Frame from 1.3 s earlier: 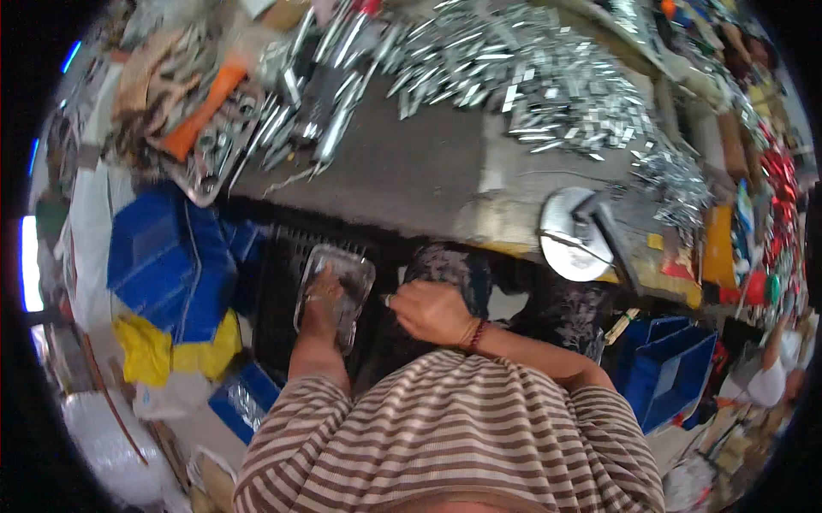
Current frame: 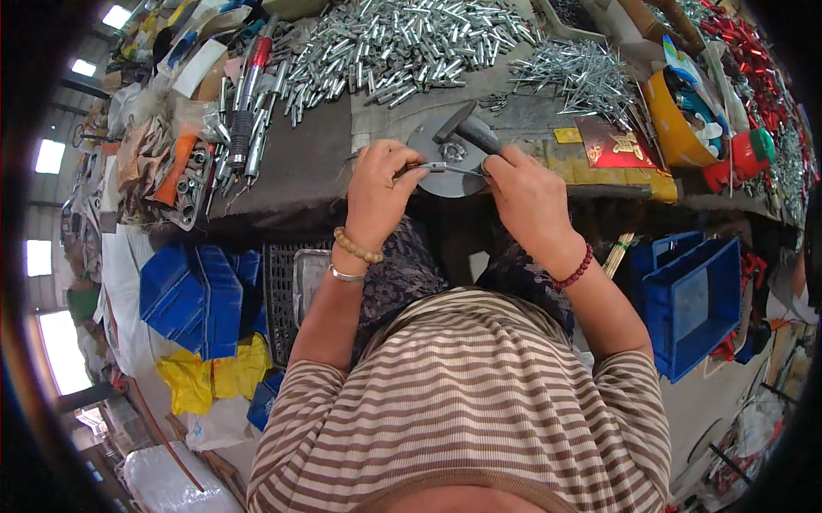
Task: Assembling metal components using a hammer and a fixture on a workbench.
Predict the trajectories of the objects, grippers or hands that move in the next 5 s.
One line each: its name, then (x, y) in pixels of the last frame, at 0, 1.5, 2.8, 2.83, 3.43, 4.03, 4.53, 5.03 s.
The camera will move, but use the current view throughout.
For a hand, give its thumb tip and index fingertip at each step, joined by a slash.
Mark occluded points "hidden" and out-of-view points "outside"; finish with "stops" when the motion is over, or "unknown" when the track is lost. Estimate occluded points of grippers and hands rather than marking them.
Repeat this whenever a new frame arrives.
dark-handled hammer: (475, 136) (475, 136) (476, 130) (477, 130) (471, 162) (508, 152) (481, 143) (479, 147)
thin metal rod: (466, 172) (477, 175) (474, 175) (475, 174) (465, 170) (477, 172) (473, 176) (462, 199)
right hand: (500, 180)/(494, 171) (505, 116)/(517, 108) (499, 158)/(496, 141) (507, 156)/(505, 139) (505, 194)/(492, 179) (521, 190)/(515, 176) (499, 174)/(497, 149) (488, 215)/(494, 201)

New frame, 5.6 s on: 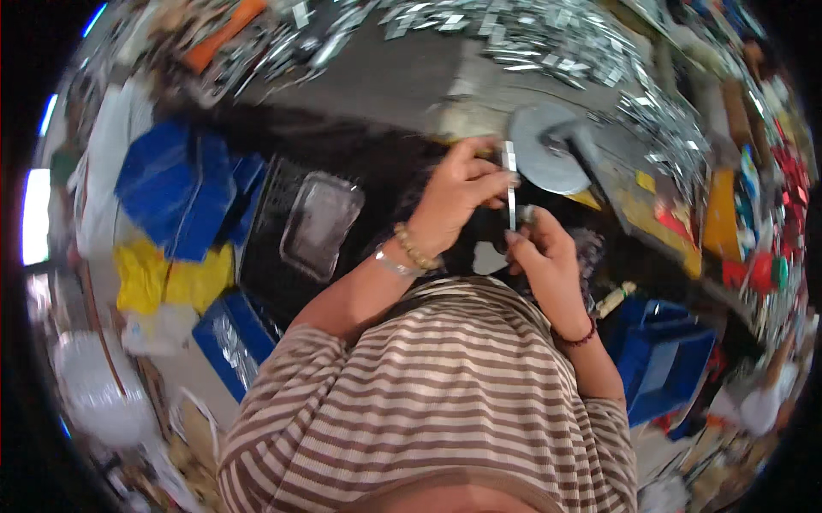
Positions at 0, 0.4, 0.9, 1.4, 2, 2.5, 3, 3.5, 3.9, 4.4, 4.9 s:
chrome socket sleeve: (509, 159) (376, 163) hidden hidden hidden hidden hidden hidden hidden hidden hidden
thin metal rod: (511, 208) (405, 203) hidden hidden hidden hidden hidden hidden hidden hidden hidden
pile of chrome socket sleeves: (539, 32) (539, 32) (539, 32) (539, 32) (539, 32) (510, 19) (518, 19) (507, 29) (503, 31) stops
left hand: (509, 175)/(501, 146) (380, 175)/(376, 162) (341, 186)/(337, 184) (304, 189)/(309, 190) (436, 1)/outside outside outside (451, 14)/(449, 9) (454, 42)/(452, 14) (487, 130)/(482, 106) (463, 124)/(469, 99)
right hand: (509, 234)/(512, 229) (531, 199)/(531, 190) (573, 180)/(568, 166) (560, 179)/(554, 172) (558, 169)/(549, 152) outside outside (462, 38)/(468, 13) (465, 58)/(467, 27) (559, 150)/(572, 135) (644, 193)/(657, 184)

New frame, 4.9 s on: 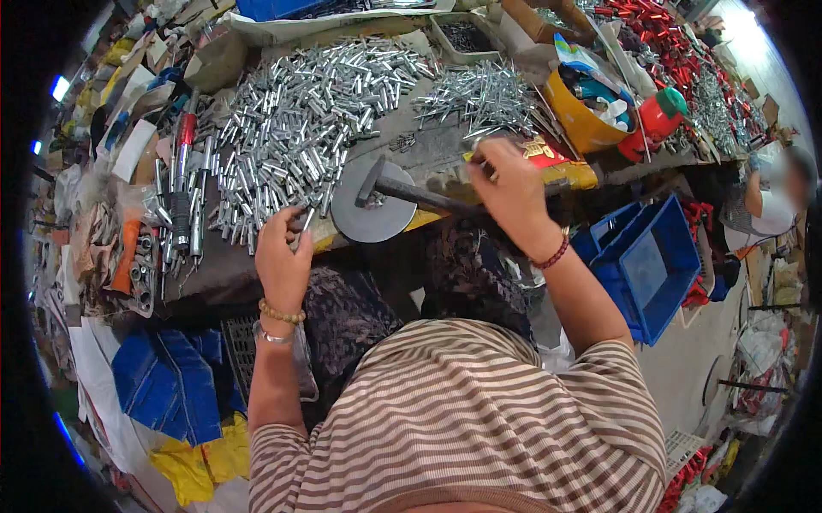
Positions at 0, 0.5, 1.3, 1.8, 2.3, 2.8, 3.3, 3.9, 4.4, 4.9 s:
chrome socket sleeve: (308, 221) (338, 225) (351, 224) (356, 224) (359, 221) (364, 223) stops
thin metal rod: hidden hidden hidden (389, 203) (397, 211) (385, 218) (385, 222) (402, 217) (384, 221) hidden
left hand: (306, 232)/(297, 211) (336, 234)/(325, 208) (348, 231)/(349, 217) (354, 228)/(352, 218) (356, 228)/(350, 220) (353, 228)/(351, 222) (358, 232)/(356, 226) (356, 233)/(356, 225) (358, 232)/(357, 224) (351, 231)/(354, 223)
right hand: (473, 168)/(477, 152) (479, 74)/(490, 56) (485, 142)/(483, 135) (406, 198)/(407, 190) (418, 211)/(416, 205) (407, 217)/(406, 213) (401, 217)/(398, 216) (414, 147)/(423, 139) (384, 209)/(385, 198) (384, 218)/(378, 213)

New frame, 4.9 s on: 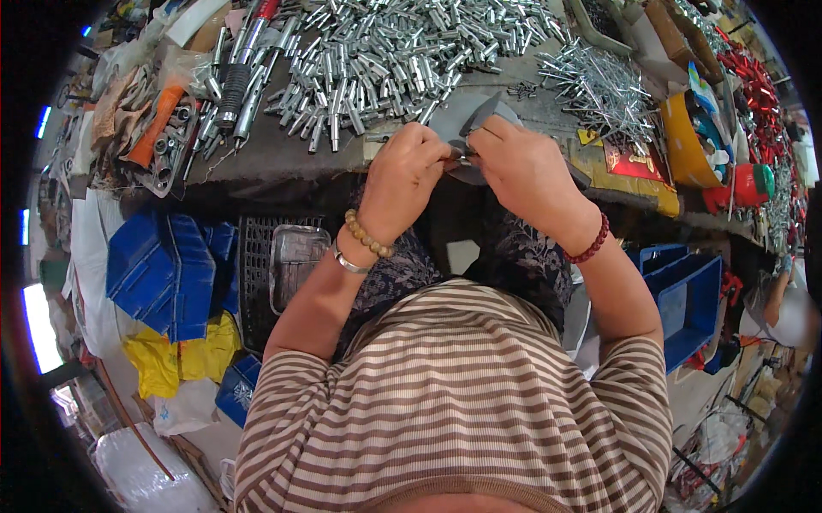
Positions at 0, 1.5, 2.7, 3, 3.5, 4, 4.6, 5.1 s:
dark-handled hammer: (484, 117) (506, 137) (528, 127) stops
chrome socket sleeve: (460, 159) (461, 162) (334, 196) hidden hidden hidden hidden hidden
thin metal rod: hidden (494, 163) (365, 232) hidden hidden hidden hidden hidden
left hand: (438, 162)/(446, 154) (446, 163)/(447, 154) (340, 207)/(324, 194) (308, 266)/(301, 263) (304, 267)/(298, 265) (303, 231)/(297, 232) (278, 256)/(274, 252) (318, 208)/(331, 210)
right hand: (484, 160)/(481, 153) (528, 175)/(526, 157) (464, 249)/(463, 231) (462, 254)/(461, 241) (461, 253)/(456, 243) (462, 255)/(457, 242) (458, 259)/(452, 244) (467, 245)/(472, 235)

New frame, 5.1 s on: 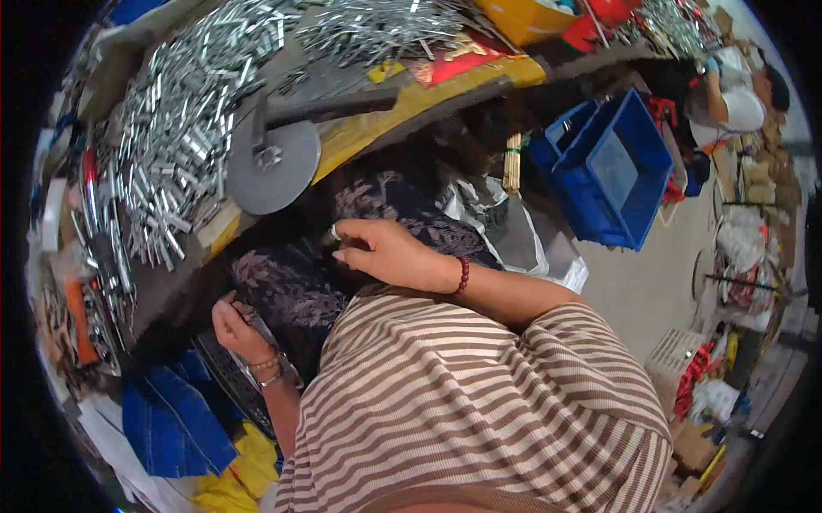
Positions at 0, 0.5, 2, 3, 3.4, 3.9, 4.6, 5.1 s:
chrome socket sleeve: (242, 308) (296, 246) hidden hidden hidden hidden (293, 260) (186, 297)
thin metal rod: hidden hidden hidden hidden hidden hidden (416, 48) (392, 47)
left hand: (221, 302)/(233, 295) (302, 236)/(300, 233) (306, 221)/(304, 230) (306, 211)/(303, 228) (309, 212)/(304, 227) (318, 201)/(314, 208) (308, 241)/(304, 246) (195, 284)/(191, 286)
right hand: (341, 253)/(341, 240) (439, 180)/(441, 168) (465, 128)/(476, 118) (468, 134)/(478, 128) (465, 133)/(475, 126) (455, 131)/(467, 120) (417, 84)/(416, 77) (395, 66)/(393, 56)

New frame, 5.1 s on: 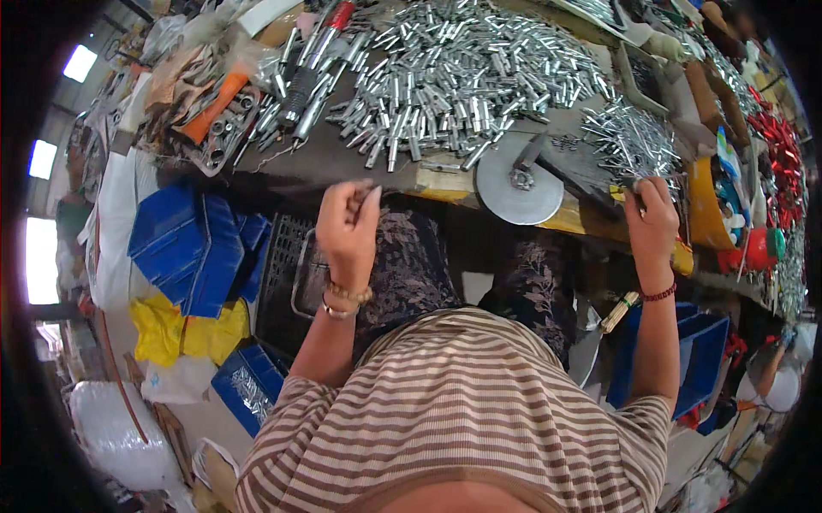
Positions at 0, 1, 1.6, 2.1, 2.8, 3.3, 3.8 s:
chrome socket sleeve: (360, 195) (498, 193) stops
thin metal rod: (635, 182) (523, 201) (519, 200) (516, 200) (533, 208) (519, 202) (513, 198)
left hand: (378, 194)/(373, 192) (489, 200)/(487, 185) stops
right hand: (626, 195)/(631, 189) (540, 214)/(543, 206) (537, 211)/(544, 204) (531, 211)/(535, 202) (571, 150)/(583, 144) (533, 195)/(534, 185) (520, 197)/(525, 187)

